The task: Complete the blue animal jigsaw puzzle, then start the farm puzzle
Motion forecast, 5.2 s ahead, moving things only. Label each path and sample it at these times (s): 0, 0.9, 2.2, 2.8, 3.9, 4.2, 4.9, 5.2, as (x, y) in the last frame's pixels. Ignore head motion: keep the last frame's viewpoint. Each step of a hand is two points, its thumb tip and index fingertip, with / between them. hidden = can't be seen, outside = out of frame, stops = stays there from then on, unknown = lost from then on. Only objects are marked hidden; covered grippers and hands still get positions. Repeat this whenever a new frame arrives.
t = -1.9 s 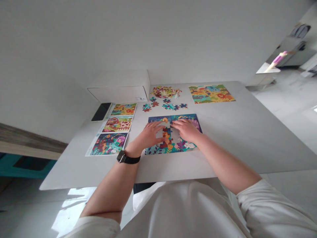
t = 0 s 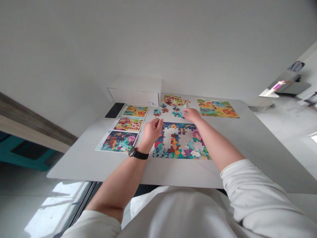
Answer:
teal puzzle piece: (179, 115) (183, 125) (188, 132) (189, 131) (197, 142) stops
left hand: (162, 120)/(159, 128) (183, 128)/(178, 128) (181, 127)/(176, 130) (186, 134)/(181, 136) (189, 149)/(189, 145) (189, 154)/(192, 148) stops
right hand: (183, 116)/(182, 113) (184, 130)/(181, 117) (192, 133)/(192, 131) (193, 133)/(195, 131) (197, 145)/(199, 143) (198, 144)/(199, 143) (199, 145)/(199, 143) (202, 145)/(202, 143)

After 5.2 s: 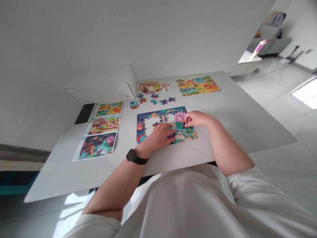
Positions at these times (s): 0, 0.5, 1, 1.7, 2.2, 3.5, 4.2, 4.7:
teal puzzle piece: (179, 124) (179, 125) (178, 125) (174, 129) stops
teal puzzle piece with orange markings: (134, 104) (134, 104) (134, 104) (134, 104) (134, 104) (134, 102) (165, 116) (168, 117)
left hand: (174, 138)/(177, 133) (174, 138)/(178, 133) (175, 140)/(177, 133) (163, 125)/(168, 124) (136, 107)/(143, 116) (136, 105)/(133, 98) (164, 123)/(162, 114) (162, 122)/(161, 114)
right hand: (185, 127)/(186, 125) (187, 129)/(187, 127) (179, 127)/(182, 126) (178, 125)/(180, 126) (175, 119)/(179, 124) (176, 120)/(176, 123) (168, 118)/(172, 121) (170, 117)/(173, 119)

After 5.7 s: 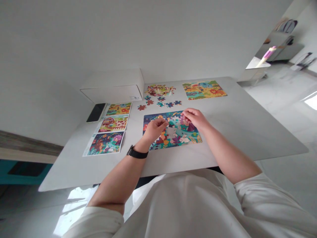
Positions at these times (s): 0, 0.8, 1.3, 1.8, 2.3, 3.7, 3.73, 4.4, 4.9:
teal puzzle piece with orange markings: (176, 120) (173, 121) (174, 121) (174, 120) (176, 122) (177, 126) stops
left hand: (168, 123)/(165, 128) (168, 124)/(166, 129) (173, 124)/(168, 125) (172, 124)/(167, 125) (173, 127)/(172, 127) (175, 136)/(177, 130) (175, 136)/(177, 130) (175, 139)/(177, 130) (173, 133)/(174, 129)
right hand: (181, 112)/(182, 116) (176, 123)/(176, 120) (175, 126)/(175, 121) (177, 121)/(177, 119) (178, 123)/(178, 121) (181, 127)/(178, 124) stops

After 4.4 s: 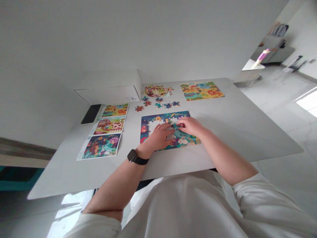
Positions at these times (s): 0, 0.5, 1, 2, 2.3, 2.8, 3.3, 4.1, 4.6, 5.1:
reddish-brown puzzle piece: (139, 108) (139, 108) (139, 108) (147, 108) (155, 115) (147, 110) (155, 114) (169, 121) (173, 117) (172, 118)
left hand: (174, 141)/(175, 132) (171, 134)/(173, 131) (135, 108)/(137, 112) (145, 107)/(142, 104) (153, 113)/(148, 111) (144, 112)/(139, 106) (154, 116)/(150, 112) (169, 123)/(164, 125) (127, 103)/(128, 109) (144, 116)/(146, 114)
right hand: (178, 129)/(176, 126) (179, 129)/(176, 127) (178, 127)/(177, 127) (178, 125)/(177, 125) (179, 122)/(176, 121) (179, 123)/(176, 121) (176, 123)/(174, 122) (171, 124)/(174, 127) (175, 120)/(178, 123) (174, 122)/(178, 124)

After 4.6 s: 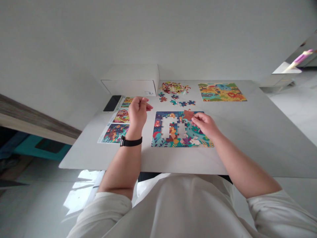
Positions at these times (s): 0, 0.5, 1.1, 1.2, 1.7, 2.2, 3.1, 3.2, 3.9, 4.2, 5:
reddish-brown puzzle piece: (189, 115) (188, 116) (184, 119) (183, 120) (182, 121) (163, 109) (174, 125) (172, 124) (166, 130) (165, 134) (164, 133)
left hand: (147, 96)/(147, 102) (160, 111)/(162, 109) (175, 123)/(178, 116) (176, 125)/(180, 116) (176, 126)/(180, 117) (159, 115)/(159, 105) (169, 129)/(173, 121) (167, 128)/(170, 120) (160, 129)/(163, 124) (157, 129)/(159, 125) (161, 136)/(160, 129)
right hand: (190, 119)/(192, 122) (189, 120)/(192, 123) (187, 123)/(189, 126) (186, 123)/(188, 126) (185, 124)/(186, 125) (187, 123)/(187, 123) (180, 131)/(178, 125) (178, 132)/(175, 125) (169, 136)/(167, 132) (169, 138)/(167, 135) (168, 138)/(165, 136)

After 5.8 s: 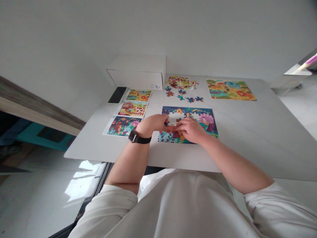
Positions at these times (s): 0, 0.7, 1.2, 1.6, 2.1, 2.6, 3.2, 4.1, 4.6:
brown puzzle piece with teal edge: (170, 94) (170, 94) (170, 94) (169, 93) (170, 91) (182, 101) (185, 114) stops
left hand: (170, 133)/(167, 123) (168, 129)/(166, 124) (164, 96)/(163, 92) (167, 96)/(165, 92) (168, 94)/(168, 89) (176, 101)/(173, 97) (183, 111)/(177, 109) (183, 119)/(185, 108) (182, 120)/(184, 111)
right hand: (180, 129)/(173, 132) (180, 131)/(174, 135) (204, 113)/(196, 114) (202, 113)/(196, 112) (201, 114)/(195, 113) (197, 115)/(192, 113) (191, 121)/(188, 114) stops

